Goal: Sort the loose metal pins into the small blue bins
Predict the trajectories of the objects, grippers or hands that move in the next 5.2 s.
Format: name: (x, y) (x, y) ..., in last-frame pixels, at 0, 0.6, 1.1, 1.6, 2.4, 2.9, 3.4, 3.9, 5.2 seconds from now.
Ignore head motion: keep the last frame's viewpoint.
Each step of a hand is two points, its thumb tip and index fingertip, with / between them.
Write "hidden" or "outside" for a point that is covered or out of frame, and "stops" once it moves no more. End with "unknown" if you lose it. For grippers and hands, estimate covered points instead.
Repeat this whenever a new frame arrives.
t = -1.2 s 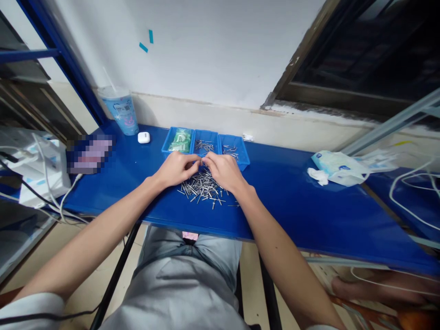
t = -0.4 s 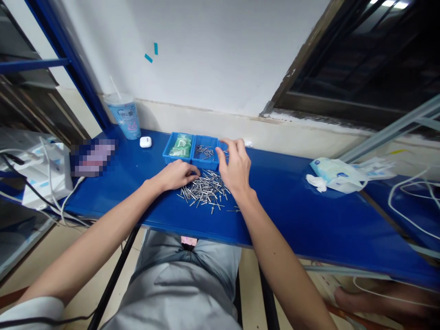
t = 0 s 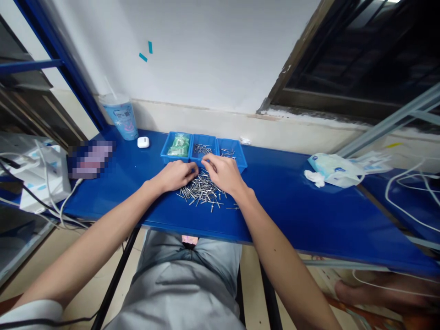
thin metal pin: hidden (194, 161) (200, 164) (201, 162) (202, 161) (214, 152) (228, 153) hidden hidden
left hand: (195, 173)/(195, 174) (196, 161)/(196, 161) (199, 167)/(199, 166) (198, 164)/(198, 166) (199, 163)/(199, 164) (197, 160)/(197, 161) (200, 173)/(201, 174) (196, 178)/(196, 179) (198, 169)/(196, 170)
right hand: (203, 162)/(201, 163) (202, 165)/(200, 167) (204, 162)/(202, 167) (203, 162)/(200, 162) (205, 159)/(205, 165) (219, 151)/(214, 153) (222, 150)/(217, 150) (205, 165)/(203, 167) (202, 171)/(198, 171)

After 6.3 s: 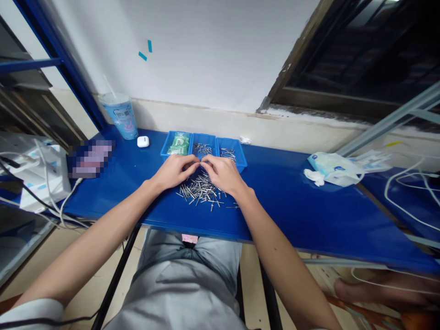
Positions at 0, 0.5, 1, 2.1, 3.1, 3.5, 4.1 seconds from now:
thin metal pin: (200, 162) (201, 162) (201, 162) (201, 163) (230, 138) (242, 134) (227, 152)
right hand: (202, 164)/(200, 165) (203, 164)/(200, 163) (203, 163)/(201, 165) (205, 162)/(203, 167) (239, 142)/(232, 142) (246, 141)/(242, 136) (222, 148)/(218, 154)

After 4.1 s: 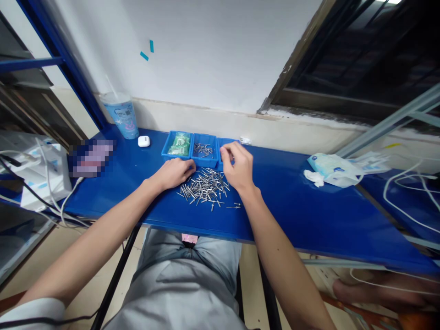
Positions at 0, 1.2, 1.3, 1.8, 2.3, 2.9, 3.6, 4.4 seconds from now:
left hand: (193, 169)/(193, 171) (197, 168)/(198, 167) (197, 168)/(198, 167) (198, 166)/(199, 166) (199, 166)/(199, 167) (199, 166)/(199, 168) (196, 160)/(196, 163) (199, 165)/(199, 167)
right hand: (223, 149)/(218, 155) (201, 168)/(199, 165) (202, 168)/(199, 165) (202, 166)/(201, 168) (203, 165)/(201, 165) (203, 164)/(202, 167) (212, 158)/(210, 160) (207, 162)/(205, 164)

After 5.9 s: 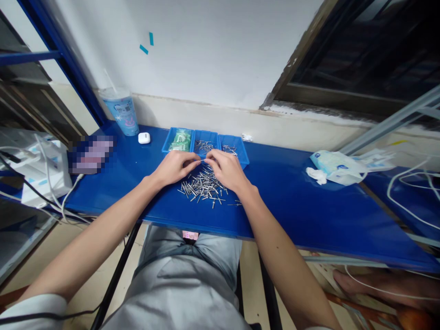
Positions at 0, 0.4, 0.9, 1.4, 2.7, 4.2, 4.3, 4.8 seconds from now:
right hand: (206, 159)/(206, 163) (206, 159)/(206, 163) (207, 160)/(204, 160) (207, 160)/(204, 160) (206, 160)/(204, 162) (206, 158)/(205, 163) (207, 157)/(206, 162) (215, 152)/(211, 157)

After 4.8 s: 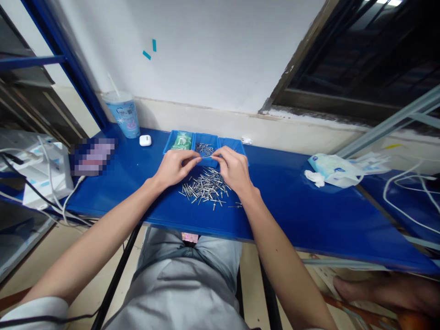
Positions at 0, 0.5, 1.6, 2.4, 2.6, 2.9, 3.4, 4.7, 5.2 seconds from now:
thin metal pin: (207, 157) (246, 138) hidden hidden hidden hidden hidden hidden hidden
left hand: (200, 159)/(200, 161) (198, 166)/(199, 168) (201, 164)/(202, 166) (202, 166)/(201, 165) (202, 167)/(202, 167) (200, 164)/(202, 165) (201, 164)/(201, 166) (193, 171)/(192, 172) (198, 169)/(199, 168)
right hand: (216, 155)/(212, 159) (253, 141)/(245, 141) (204, 166)/(200, 163) (204, 165)/(204, 170) (202, 165)/(203, 170) (201, 167)/(198, 162) (205, 163)/(200, 166) (217, 155)/(215, 155) (203, 169)/(200, 168)

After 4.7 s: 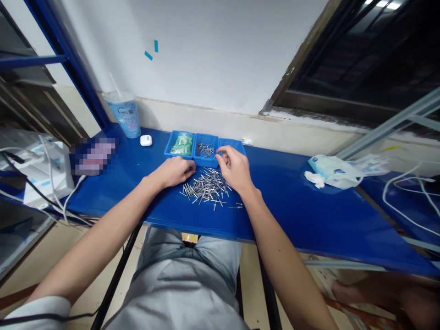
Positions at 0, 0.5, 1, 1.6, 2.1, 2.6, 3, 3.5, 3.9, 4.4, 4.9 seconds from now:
thin metal pin: hidden hidden (200, 165) (205, 166) (203, 163) (207, 157) (237, 139) hidden hidden hidden hidden
left hand: (193, 171)/(193, 172) (199, 169)/(200, 169) (199, 166)/(199, 167) (203, 170)/(201, 173) (202, 166)/(202, 167) (201, 161)/(200, 164) (196, 174)/(197, 175) (194, 177)/(195, 181) (197, 165)/(196, 166) stops
right hand: (218, 156)/(215, 156) (204, 170)/(201, 169) (204, 166)/(201, 168) (202, 164)/(207, 176) (205, 163)/(202, 166) (217, 153)/(211, 158) (245, 143)/(239, 140) (228, 148)/(223, 145) (206, 163)/(204, 165) (204, 166)/(203, 170) (200, 170)/(199, 167)

